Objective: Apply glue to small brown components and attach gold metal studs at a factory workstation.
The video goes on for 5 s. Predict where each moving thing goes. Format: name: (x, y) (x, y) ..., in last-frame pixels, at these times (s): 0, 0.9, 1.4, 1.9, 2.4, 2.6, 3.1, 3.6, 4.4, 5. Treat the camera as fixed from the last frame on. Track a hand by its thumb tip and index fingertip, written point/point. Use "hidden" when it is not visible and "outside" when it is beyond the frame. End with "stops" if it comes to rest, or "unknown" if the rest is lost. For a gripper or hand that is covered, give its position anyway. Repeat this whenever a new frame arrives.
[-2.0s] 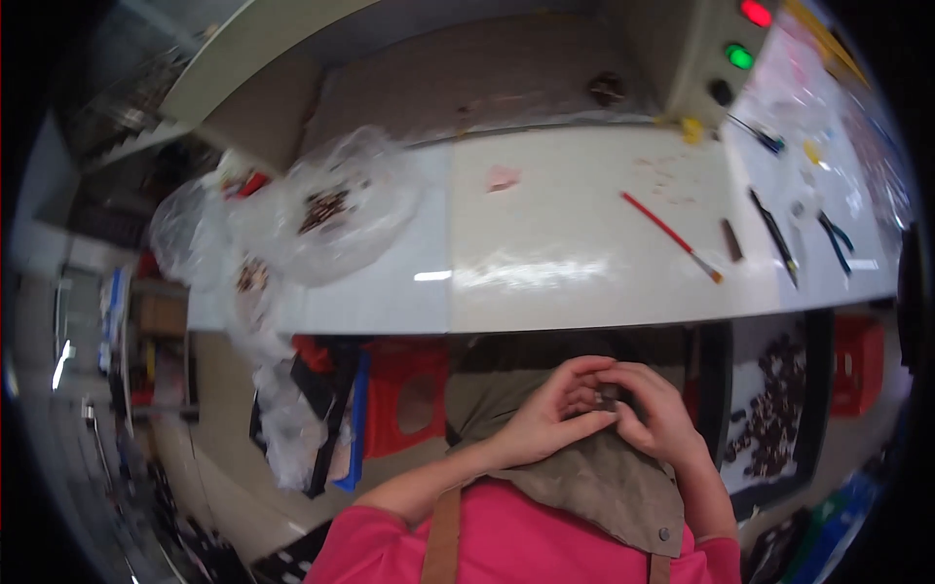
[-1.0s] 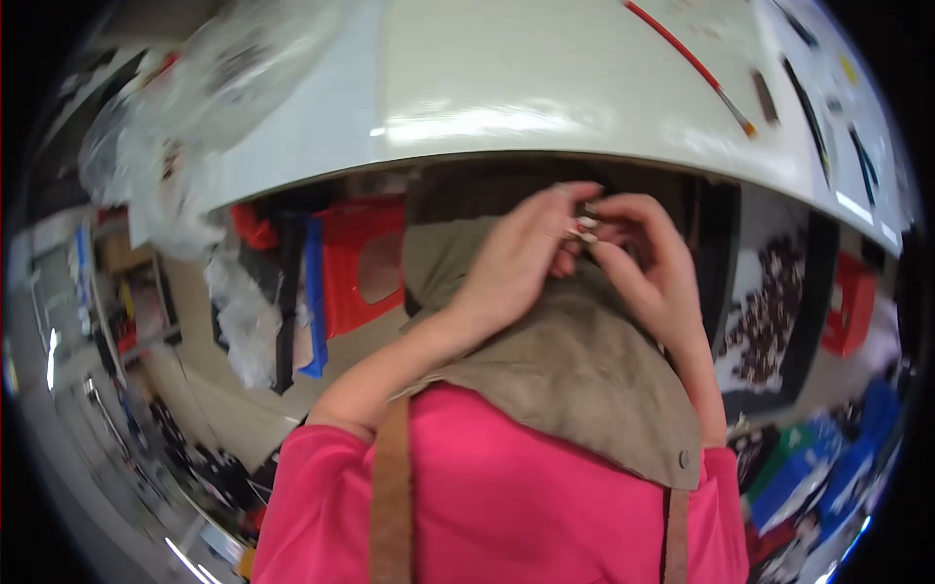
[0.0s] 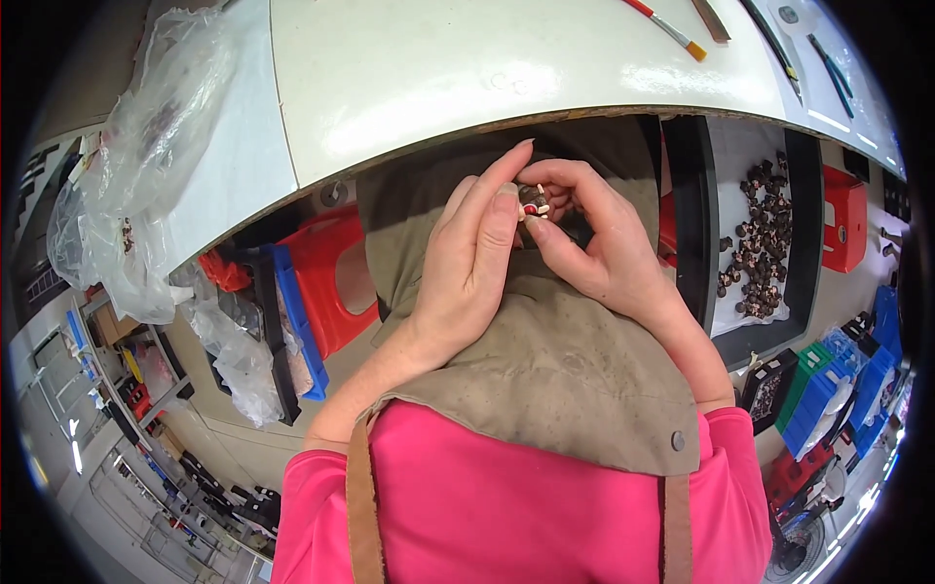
brown figurine body with red spot: (533, 201) (516, 208) (510, 212) (491, 215) (477, 223) (475, 220) (483, 223) (537, 201) (493, 219) (494, 222)
brown and cream figurine head: (517, 206) (495, 207) (487, 207) (469, 215) (461, 230) (459, 225) (468, 228) (473, 220) (480, 207) (490, 212)
left hand: (505, 196)/(522, 155) (474, 202)/(498, 153) (471, 218)/(485, 154) (468, 224)/(471, 163) (445, 222)/(464, 170) (442, 217)/(464, 169) (454, 211)/(470, 168) (504, 196)/(511, 161) (455, 196)/(483, 169) (473, 186)/(500, 166)
right hand: (539, 226)/(529, 174) (518, 237)/(509, 182) (501, 239)/(495, 183) (493, 236)/(473, 189) (482, 247)/(471, 188) (480, 247)/(470, 186) (489, 241)/(469, 198) (519, 223)/(509, 179) (484, 181)/(487, 195) (495, 176)/(486, 211)

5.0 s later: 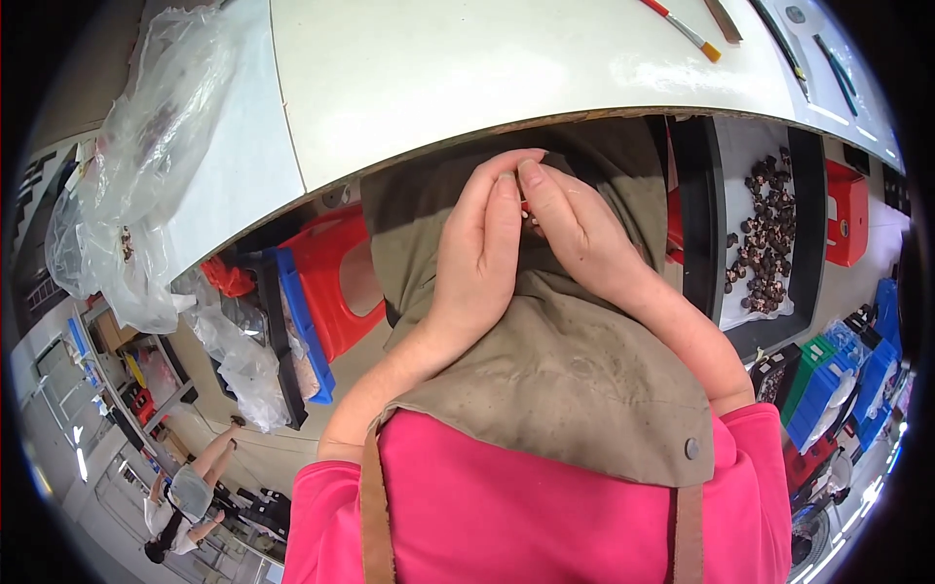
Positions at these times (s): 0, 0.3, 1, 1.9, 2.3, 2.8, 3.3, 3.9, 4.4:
brown figurine body with red spot: (527, 215) (536, 212) (532, 217) (547, 198) (523, 179) (532, 181) (545, 191) (559, 211) (549, 223)
brown and cream figurine head: (522, 204) (526, 207) (522, 211) (536, 199) (518, 176) (518, 191) (530, 198) (539, 211) (528, 219)
left hand: (510, 179)/(532, 161) (514, 170)/(553, 159) (514, 173)/(551, 167) (538, 175)/(538, 210) (493, 151)/(523, 134) (496, 158)/(529, 154) (504, 158)/(530, 151) (531, 178)/(567, 175) (534, 200)/(568, 199)
right hand: (530, 171)/(517, 204) (541, 178)/(527, 201) (538, 185)/(531, 207) (527, 227)/(547, 182) (516, 139)/(525, 167) (534, 185)/(535, 177) (545, 214)/(538, 184) (564, 225)/(558, 206) (558, 238)/(557, 218)

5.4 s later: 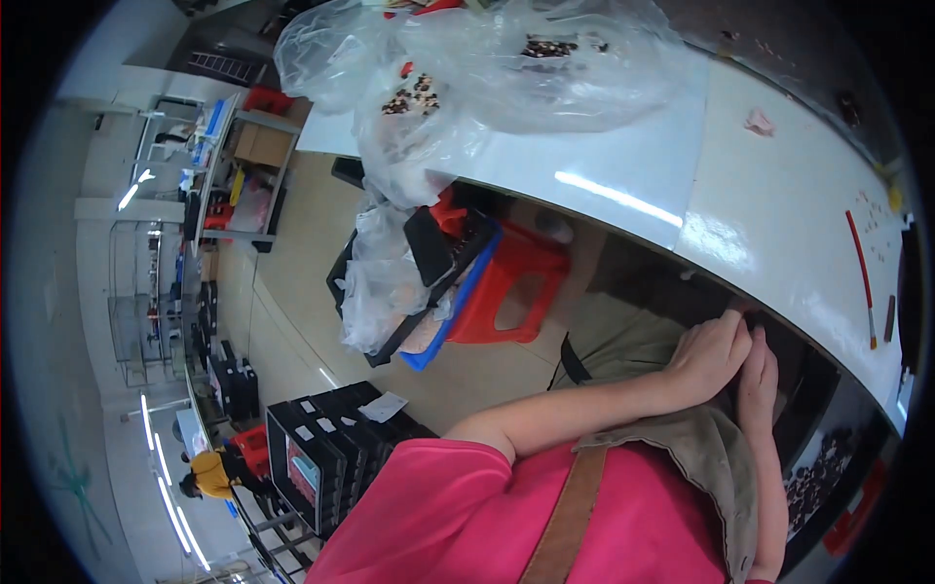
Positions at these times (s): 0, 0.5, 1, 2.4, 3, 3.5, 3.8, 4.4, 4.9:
brown figurine body with red spot: hidden hidden (845, 368) (760, 375) (763, 374) (762, 371) (759, 369) (851, 339) (853, 334)
brown and cream figurine head: hidden hidden (721, 365) (742, 353) (745, 355) (736, 352) (734, 356) (731, 365) (728, 369)
left hand: (742, 331)/(743, 315) (730, 343)/(728, 365) (749, 335)/(756, 380) (739, 373)/(759, 336) (742, 373)/(761, 336) (736, 369)/(747, 342) (733, 370)/(745, 344) (722, 382)/(748, 349) (719, 386)/(739, 353)
right hand: (754, 335)/(734, 335) (723, 358)/(737, 354) (849, 353)/(828, 339) (765, 383)/(759, 353) (756, 385)/(761, 352) (758, 380)/(760, 351) (755, 379)/(758, 350) (849, 346)/(857, 324) (771, 392)/(771, 382)

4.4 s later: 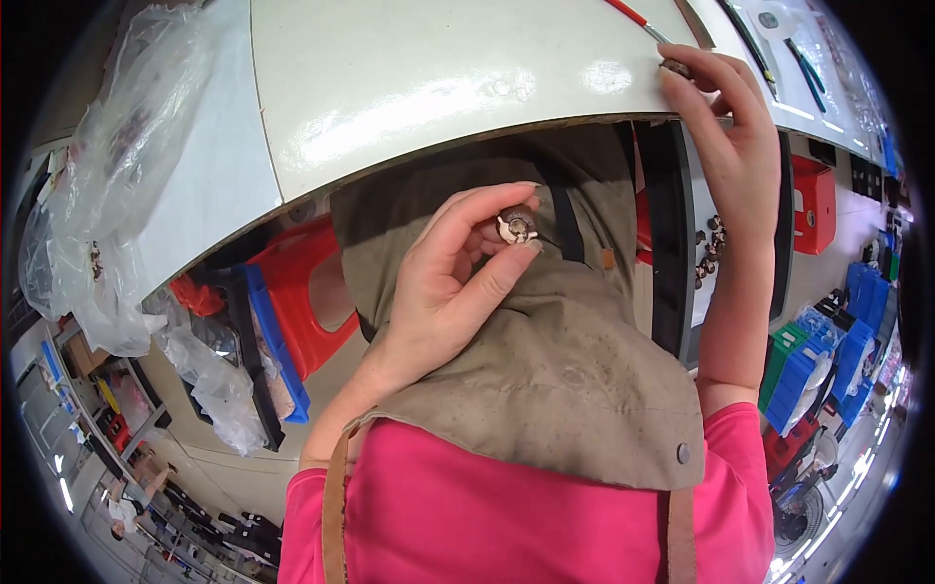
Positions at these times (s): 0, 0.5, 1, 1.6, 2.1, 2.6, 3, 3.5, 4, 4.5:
brown and cream figurine head: (516, 225) (517, 232) (532, 246) (532, 245) (512, 236) (510, 236) (506, 241) (496, 224) hidden hidden
left hand: (521, 253)/(524, 189) (521, 260)/(516, 202) (524, 272)/(534, 221) (521, 266)/(533, 223) (501, 262)/(507, 209) (491, 247)/(509, 207) (489, 248)/(508, 219) (459, 237)/(461, 193) (297, 216)/(364, 215) (261, 127)/(278, 119)
right hand: (680, 79)/(672, 47) (601, 214)/(593, 201) (561, 264)/(561, 250) (561, 265)/(544, 251) (538, 268)/(532, 241) (535, 264)/(526, 246) (527, 262)/(517, 250) (492, 266)/(483, 197) unknown

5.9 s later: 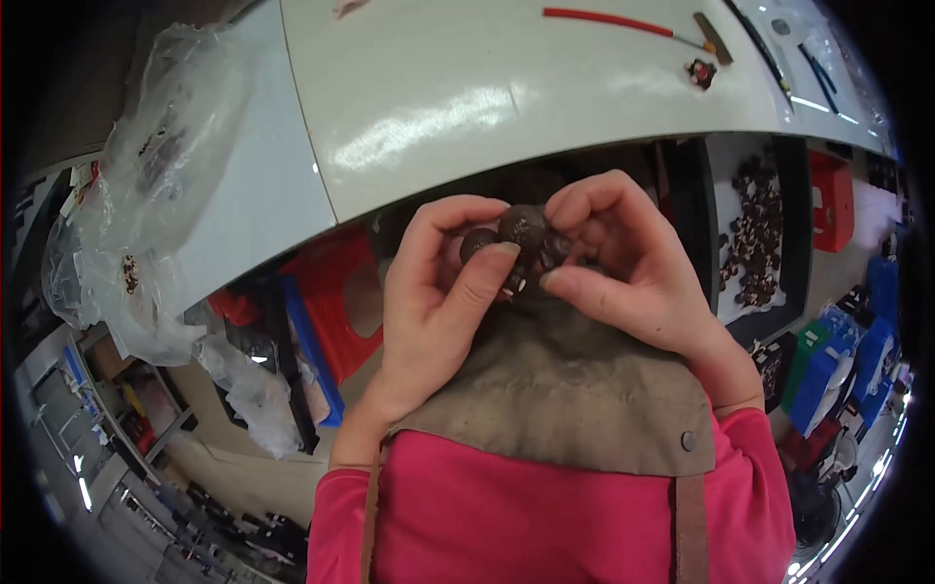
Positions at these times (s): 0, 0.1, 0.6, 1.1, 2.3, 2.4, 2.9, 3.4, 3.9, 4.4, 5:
brown monkey figurine: (532, 232) (539, 237) (543, 253) (538, 242) (566, 236) (554, 242) (553, 239) (538, 245) (526, 252) stops
brown monkey figurine: (489, 257) (500, 259) (516, 284) (512, 274) (527, 307) (520, 304) hidden hidden hidden hidden hidden
left hand: (504, 250)/(497, 203) (507, 244)/(510, 207) (493, 232)/(517, 202) (485, 216)/(517, 208) (524, 259)/(535, 216) (521, 245)/(538, 217) (535, 244)/(551, 202) (539, 262)/(542, 200) (523, 265)/(525, 208) (504, 259)/(508, 204) (515, 261)/(514, 204)
right hand: (557, 294)/(563, 219) (559, 289)/(566, 221) (557, 284)/(567, 239) (557, 271)/(563, 237) (580, 210)/(571, 232) (574, 212)/(568, 235) (569, 247)/(564, 254) (544, 263)/(538, 240) (530, 269)/(518, 244) (525, 276)/(507, 236) (527, 273)/(510, 237)

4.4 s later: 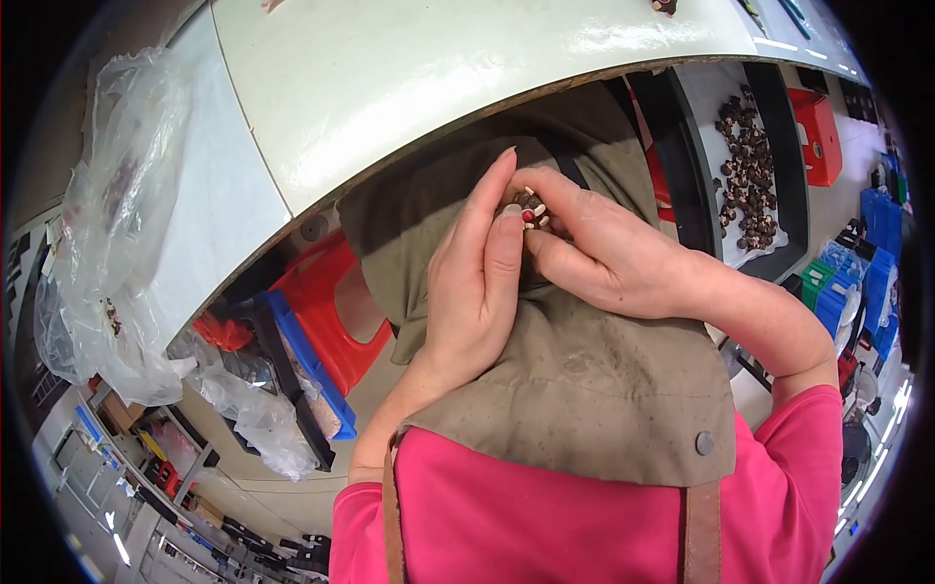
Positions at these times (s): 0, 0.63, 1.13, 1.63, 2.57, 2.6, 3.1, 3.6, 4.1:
brown monkey figurine: (527, 210) (527, 207) (529, 213) (531, 214) (565, 190) (565, 189) (569, 188) stops
brown monkey figurine: hidden hidden hidden hidden (508, 231) (508, 230) (513, 225) (520, 217) (520, 214)
left hand: (509, 219)/(503, 158) (522, 219)/(511, 155) (533, 226)/(519, 156) (534, 222)/(517, 152) (538, 239)/(498, 169) (539, 237)/(498, 167) (530, 236)/(496, 156) (548, 233)/(505, 156) (542, 228)/(503, 160)
right hand: (537, 235)/(508, 195) (540, 231)/(510, 195) (533, 234)/(509, 206) (547, 236)/(508, 202) (580, 207)/(557, 174) (580, 206)/(558, 173) (583, 208)/(559, 175) (587, 202)/(561, 169) (586, 201)/(564, 174)

